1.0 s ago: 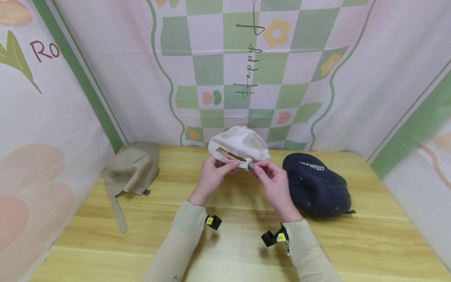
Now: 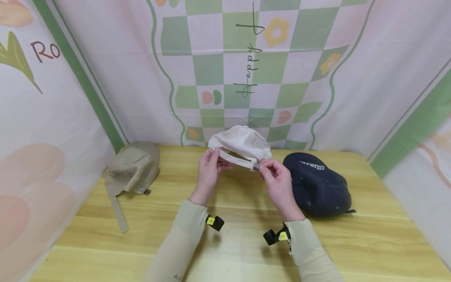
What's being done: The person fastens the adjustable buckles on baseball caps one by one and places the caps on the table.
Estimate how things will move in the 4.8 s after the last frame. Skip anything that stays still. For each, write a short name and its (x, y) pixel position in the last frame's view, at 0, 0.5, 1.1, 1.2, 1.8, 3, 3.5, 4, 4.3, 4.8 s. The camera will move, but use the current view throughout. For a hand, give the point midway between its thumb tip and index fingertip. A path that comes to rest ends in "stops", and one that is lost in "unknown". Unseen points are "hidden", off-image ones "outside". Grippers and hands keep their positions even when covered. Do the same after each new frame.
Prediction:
left hand: (230, 151) (229, 152) (230, 152) (230, 152) (235, 155) (242, 155) (238, 152) stops
right hand: (270, 167) (271, 167) (272, 167) (273, 167) (279, 166) (262, 169) (267, 169) (272, 168) stops

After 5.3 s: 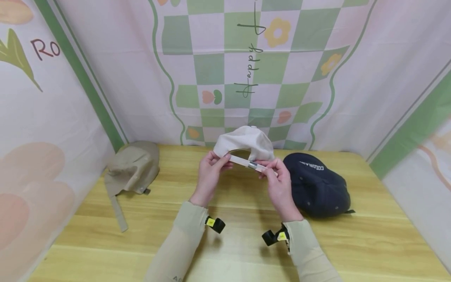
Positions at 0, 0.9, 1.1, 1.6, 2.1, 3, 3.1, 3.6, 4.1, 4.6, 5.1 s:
left hand: (238, 156) (239, 156) (239, 155) (241, 155) (242, 154) (241, 152) (240, 152) (241, 153) (240, 154) (234, 149) (226, 145)
right hand: (275, 169) (270, 168) (265, 170) (256, 173) (262, 165) (270, 160) (269, 160) (269, 162) (270, 162) (271, 164) (269, 166)

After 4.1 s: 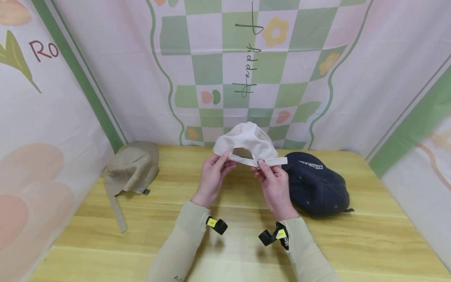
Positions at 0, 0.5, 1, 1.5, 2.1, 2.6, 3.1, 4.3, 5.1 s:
white baseball cap: (247, 142) (247, 144) (244, 148) (245, 153) (244, 159) (246, 160) (246, 164) (250, 161) (247, 167)
left hand: (239, 154) (233, 149) (225, 145) (226, 147) (226, 150) (225, 151) (228, 152) stops
right hand: (269, 161) (269, 163) (268, 166) (270, 168) (282, 159) (283, 159) (284, 154) (291, 151) (285, 156)

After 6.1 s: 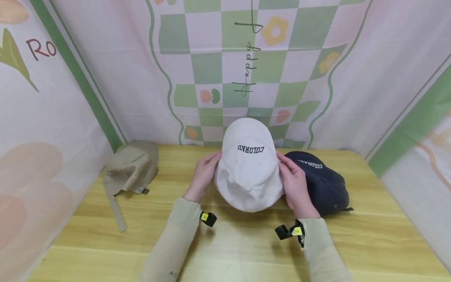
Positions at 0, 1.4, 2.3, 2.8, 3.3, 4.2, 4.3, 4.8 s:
white baseball cap: (249, 165) (255, 179) stops
left hand: (231, 152) (242, 168) (244, 166) (242, 165) (238, 160) (227, 147) (225, 146) (217, 142)
right hand: (287, 156) (291, 166) (294, 166) (295, 166) (293, 161) (282, 156) (281, 156) (274, 155)

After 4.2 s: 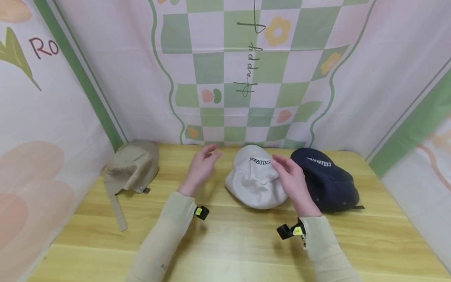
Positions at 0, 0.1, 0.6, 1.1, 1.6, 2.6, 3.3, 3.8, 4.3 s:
left hand: (229, 147) (226, 146) (218, 142) (203, 137) (185, 137) (152, 136) (136, 134) (133, 143) unknown
right hand: (283, 156) (282, 156) (275, 155) (263, 154) (256, 154) (236, 155) (222, 150) (211, 151) (204, 156)

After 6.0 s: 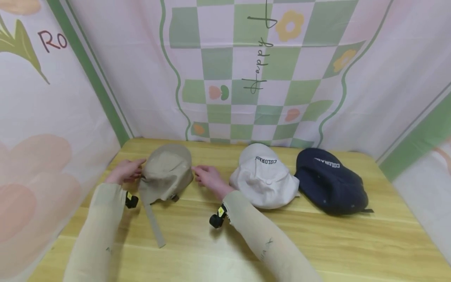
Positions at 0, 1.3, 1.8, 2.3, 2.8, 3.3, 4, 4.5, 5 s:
khaki baseball cap: (166, 172) (171, 170) (176, 159) (183, 153) (189, 155) (194, 156) (199, 150) (204, 146) (208, 142)
left hand: (152, 164) (162, 155) (164, 143) (169, 141) (177, 144) (182, 152) (183, 147) (185, 145) (190, 142)
right hand: (203, 167) (200, 169) (208, 161) (214, 155) (217, 153) (225, 149) (232, 147) (235, 147) (239, 149)

